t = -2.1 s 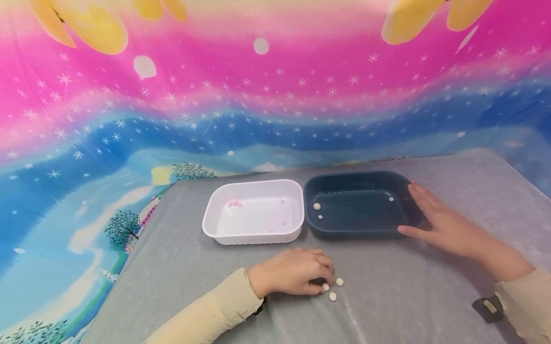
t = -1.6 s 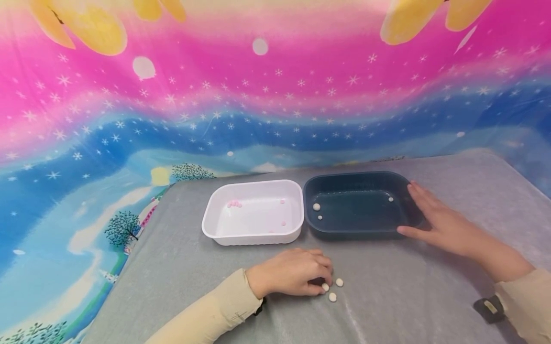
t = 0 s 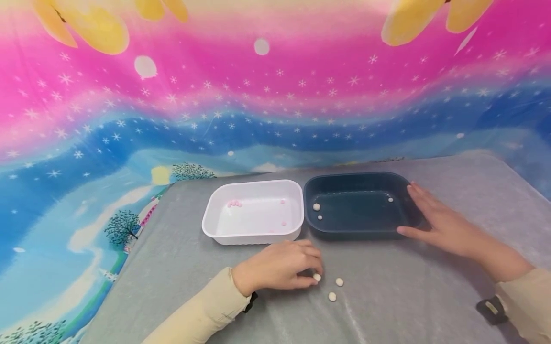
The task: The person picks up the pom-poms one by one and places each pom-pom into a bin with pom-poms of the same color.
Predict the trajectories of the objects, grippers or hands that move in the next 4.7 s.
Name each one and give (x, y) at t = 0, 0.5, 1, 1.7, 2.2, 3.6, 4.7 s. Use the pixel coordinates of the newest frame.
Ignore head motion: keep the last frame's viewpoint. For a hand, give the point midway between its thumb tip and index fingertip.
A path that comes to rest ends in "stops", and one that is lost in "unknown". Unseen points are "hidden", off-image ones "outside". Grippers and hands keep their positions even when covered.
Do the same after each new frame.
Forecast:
white pom-pom: (317, 277) (317, 272) (319, 266) (319, 257) (322, 247) (324, 217) (317, 224)
left hand: (322, 280) (322, 277) (324, 270) (324, 260) (326, 250) (328, 220) (323, 208)

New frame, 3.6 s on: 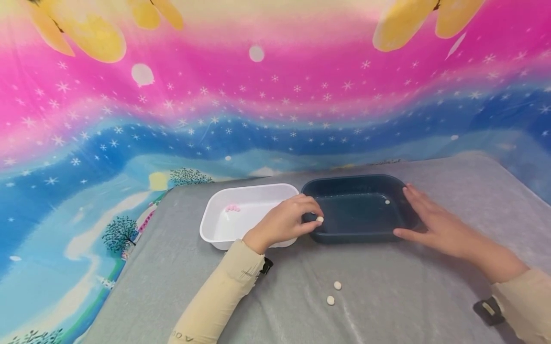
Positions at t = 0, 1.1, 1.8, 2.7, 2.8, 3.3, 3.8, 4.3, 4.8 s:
left hand: (325, 223) (320, 211) (316, 213) (315, 223) (315, 224) (317, 235) (321, 244) (325, 253) (331, 268)

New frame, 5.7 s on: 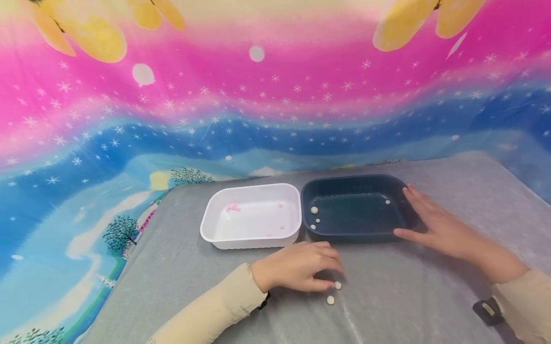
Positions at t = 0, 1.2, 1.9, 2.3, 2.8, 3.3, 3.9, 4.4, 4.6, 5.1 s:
white pom-pom: (338, 286) (338, 286) (337, 285) (336, 285) (334, 283) (329, 277) (324, 275) (322, 273) (320, 272) (318, 264)
left hand: (343, 282) (346, 291) (342, 291) (342, 290) (341, 287) (337, 281) (332, 278) (329, 276) (328, 275) (324, 266)

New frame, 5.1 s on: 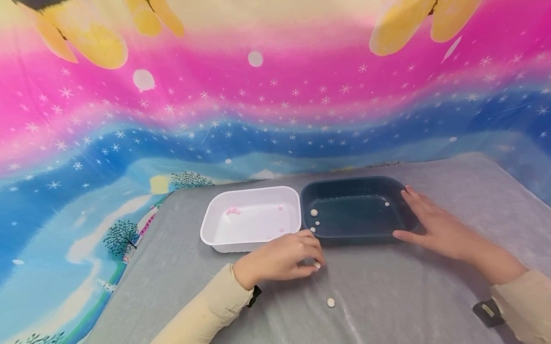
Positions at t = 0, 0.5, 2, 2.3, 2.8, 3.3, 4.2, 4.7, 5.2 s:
white pom-pom: (318, 266) (315, 254) (312, 228) (312, 224) (311, 220) (310, 215) (327, 217) stops
left hand: (324, 268) (321, 257) (318, 230) (317, 226) (318, 222) (316, 216) (311, 219) (308, 224) (307, 231)

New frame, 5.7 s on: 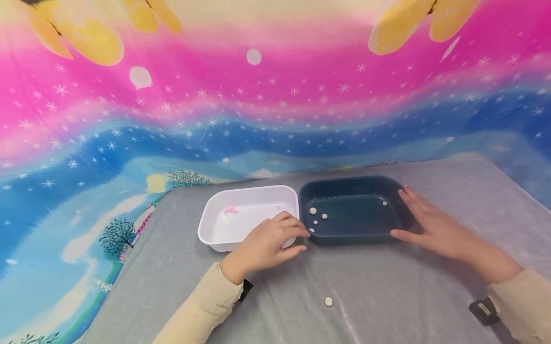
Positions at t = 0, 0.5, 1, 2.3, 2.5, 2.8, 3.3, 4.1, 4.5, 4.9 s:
left hand: (310, 243) (317, 261) (325, 277) (334, 305) (335, 308) (334, 309) (331, 309) (329, 311) stops

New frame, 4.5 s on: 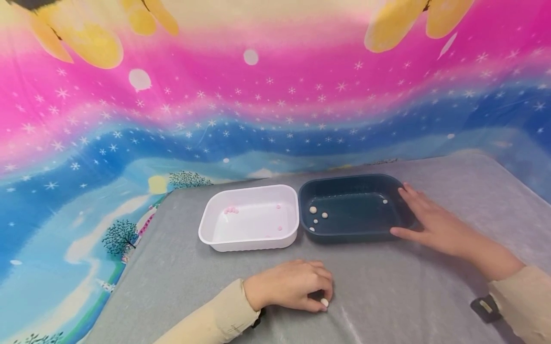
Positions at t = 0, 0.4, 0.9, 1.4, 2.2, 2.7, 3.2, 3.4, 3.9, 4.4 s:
white pom-pom: (325, 302) (323, 301) (320, 296) (317, 290) (314, 275) (309, 257) (306, 245) (307, 241) (307, 232) (305, 221)
left hand: (327, 309) (326, 307) (323, 301) (321, 296) (319, 279) (314, 260) (312, 248) (311, 244) (312, 236) (310, 224)

